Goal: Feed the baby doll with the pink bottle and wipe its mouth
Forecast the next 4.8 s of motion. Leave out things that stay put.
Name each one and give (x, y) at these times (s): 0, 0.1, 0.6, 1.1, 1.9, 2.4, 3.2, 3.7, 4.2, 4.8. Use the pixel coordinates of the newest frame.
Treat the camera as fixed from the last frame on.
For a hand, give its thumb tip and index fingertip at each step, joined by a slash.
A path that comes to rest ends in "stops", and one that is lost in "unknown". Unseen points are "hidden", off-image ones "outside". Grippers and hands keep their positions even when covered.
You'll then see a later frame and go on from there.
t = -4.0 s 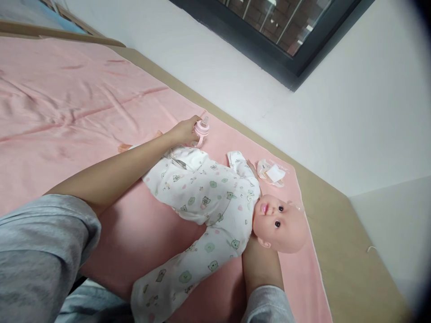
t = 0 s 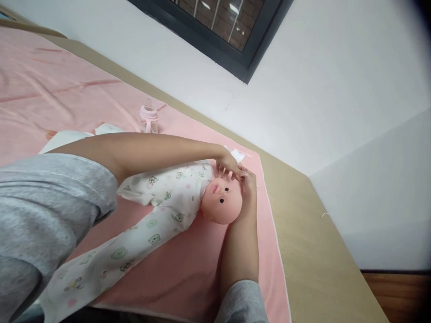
baby doll in white pajamas: (172, 187) (172, 186) (149, 160) stops
white wipe: (237, 156) (237, 156) (247, 161) (240, 152) (215, 157) (208, 165) (211, 193) (211, 195) (211, 192) (216, 184)
left hand: (246, 183)/(234, 183) (243, 174)/(230, 175) (215, 144)/(212, 149) (208, 152)/(219, 138) (204, 161)/(208, 156) (200, 157)/(203, 158) (209, 188)/(213, 188) (208, 191)/(210, 194) (208, 185)/(212, 187) (207, 178)/(215, 183)
right hand: (241, 166)/(237, 165) (239, 166)/(237, 165) (258, 155)/(254, 161) (236, 149)/(244, 145) (212, 148)/(215, 130) (232, 148)/(237, 133) (237, 169)/(234, 169) stops

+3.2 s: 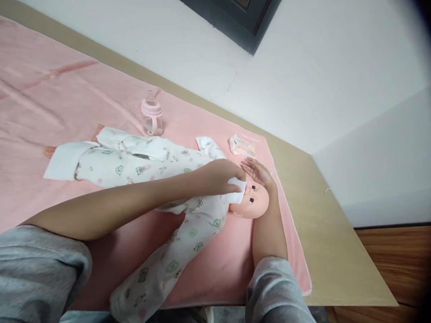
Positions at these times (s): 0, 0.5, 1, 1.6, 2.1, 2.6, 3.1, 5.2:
white wipe: (236, 190) (237, 192) (236, 188) (239, 180) (240, 179) (243, 178) (245, 185) (242, 189)
left hand: (239, 188)/(240, 186) (237, 191)/(239, 193) (236, 185)/(238, 185) (234, 177)/(241, 181) (231, 175)/(240, 183) (231, 174)/(243, 183) (234, 180)/(244, 192) (237, 187)/(236, 192)

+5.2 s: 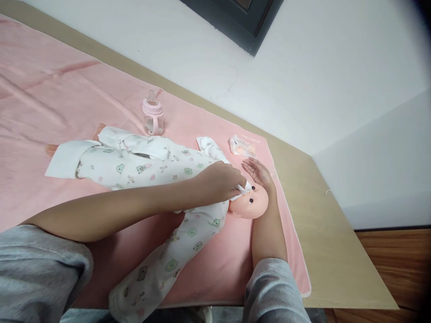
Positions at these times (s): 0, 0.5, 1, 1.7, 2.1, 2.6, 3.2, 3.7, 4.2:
white wipe: (242, 189) (242, 185) (241, 181) (245, 178) (247, 185) (246, 182) (240, 151) (225, 141) (248, 144)
right hand: (253, 160)/(251, 159) (253, 160)/(251, 158) (253, 160)/(251, 159) (253, 160)/(251, 158) (253, 160)/(250, 159) (253, 160)/(251, 158) (264, 152)/(259, 153) (234, 147)/(228, 149) (260, 149)/(257, 144)

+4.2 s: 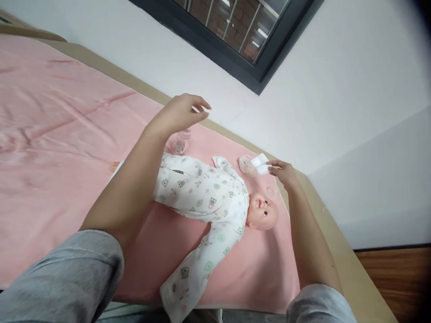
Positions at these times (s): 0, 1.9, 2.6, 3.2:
pink baby bottle: (179, 141) (184, 138) (227, 134) (258, 169)
clear bottle cap: (270, 191) hidden (278, 188) (293, 167)
left hand: (208, 117)/(209, 112) (185, 146)/(186, 132) (226, 143)/(233, 122) (253, 178)/(266, 155)

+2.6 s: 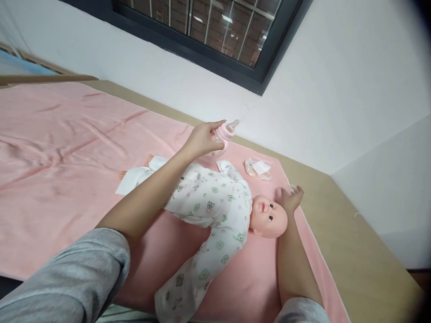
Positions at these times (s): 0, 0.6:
pink baby bottle: (222, 136) (255, 169)
clear bottle cap: (291, 190) (286, 163)
left hand: (221, 145)/(228, 124) (249, 179)/(264, 154)
right hand: (283, 188)/(297, 185) (273, 173)/(300, 146)

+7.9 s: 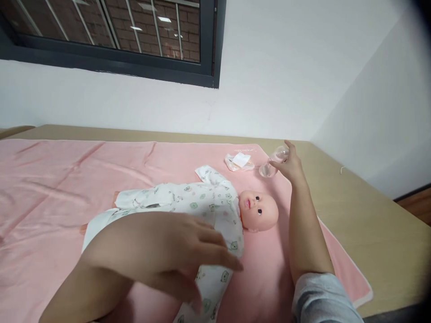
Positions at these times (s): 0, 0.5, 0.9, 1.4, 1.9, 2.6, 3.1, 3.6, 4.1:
pink baby bottle: (273, 163) (235, 162) (217, 169) (185, 150) (162, 155) (160, 167) (158, 168) (165, 171) (165, 171)
baby doll in white pajamas: (197, 204) (197, 204) (197, 204) (197, 204) (197, 204) (197, 204) (197, 204) (197, 204) (194, 214)
clear bottle cap: (281, 153) (252, 150) (230, 163) (273, 140) (268, 173) (270, 174) (269, 175) (267, 177) hidden
right hand: (270, 163)/(285, 142) (233, 168)/(253, 125) (212, 182)/(228, 137) (261, 148)/(276, 125) (264, 173)/(271, 163) (266, 169)/(272, 167) (268, 168)/(272, 167) (275, 165)/(271, 166) (254, 168)/(249, 177)

